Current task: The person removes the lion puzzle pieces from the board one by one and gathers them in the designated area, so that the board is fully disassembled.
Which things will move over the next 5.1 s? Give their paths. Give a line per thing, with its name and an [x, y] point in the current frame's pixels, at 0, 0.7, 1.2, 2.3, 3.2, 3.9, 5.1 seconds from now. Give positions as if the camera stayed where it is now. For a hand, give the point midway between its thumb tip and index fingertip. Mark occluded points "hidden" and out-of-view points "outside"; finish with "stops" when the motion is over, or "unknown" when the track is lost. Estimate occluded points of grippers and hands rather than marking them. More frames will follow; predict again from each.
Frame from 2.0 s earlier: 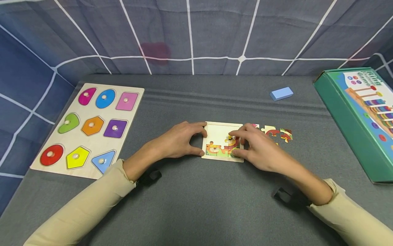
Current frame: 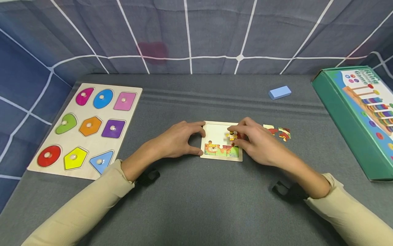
yellow and red lion puzzle piece: [232, 137] [250, 138] [263, 142] [290, 148] [288, 148] stops
right hand: [230, 137] [248, 138] [257, 143] [286, 150] [285, 151] [269, 147] [208, 152]

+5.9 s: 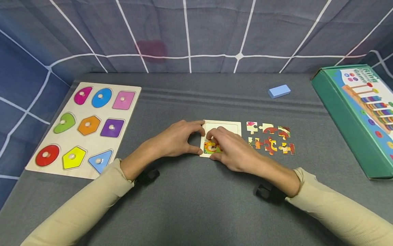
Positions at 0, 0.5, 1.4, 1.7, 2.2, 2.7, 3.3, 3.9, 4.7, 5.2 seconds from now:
orange lion face puzzle piece: [210, 146] [211, 145] [214, 145] [215, 144] [225, 147] [236, 149] [251, 154] [255, 159] stops
right hand: [207, 150] [211, 150] [207, 148] [207, 148] [218, 150] [230, 155] [245, 158] [248, 163] stops

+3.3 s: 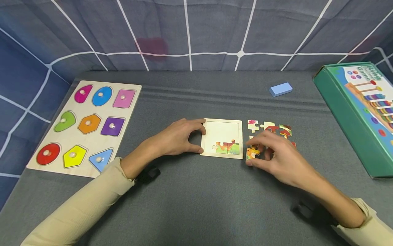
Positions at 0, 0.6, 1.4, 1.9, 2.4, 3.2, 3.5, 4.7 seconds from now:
right hand: [246, 157] [249, 162] [251, 162] [251, 162] [226, 153] [220, 151] stops

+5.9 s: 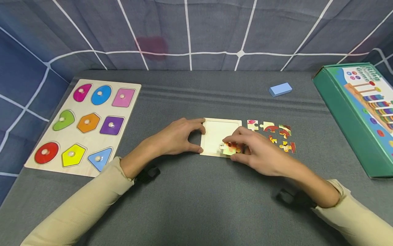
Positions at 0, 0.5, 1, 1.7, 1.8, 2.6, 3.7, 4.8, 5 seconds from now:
orange and green lion puzzle piece: [229, 149] [242, 153] [260, 159] [275, 163] [276, 163] [274, 162] stops
right hand: [226, 152] [238, 154] [256, 160] [272, 163] [272, 164] [272, 164] [263, 158] [228, 150] [228, 151]

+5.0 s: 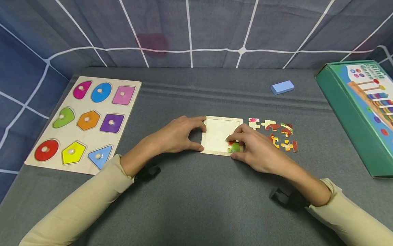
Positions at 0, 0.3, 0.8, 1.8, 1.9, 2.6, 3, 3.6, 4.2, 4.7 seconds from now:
green corner puzzle piece: [235, 147] [234, 147] [234, 146] [246, 150] [249, 152] [270, 157] [285, 160] [293, 163] stops
right hand: [229, 150] [228, 150] [227, 150] [239, 153] [242, 155] [262, 159] [278, 163] [287, 166] [290, 165] [290, 164]

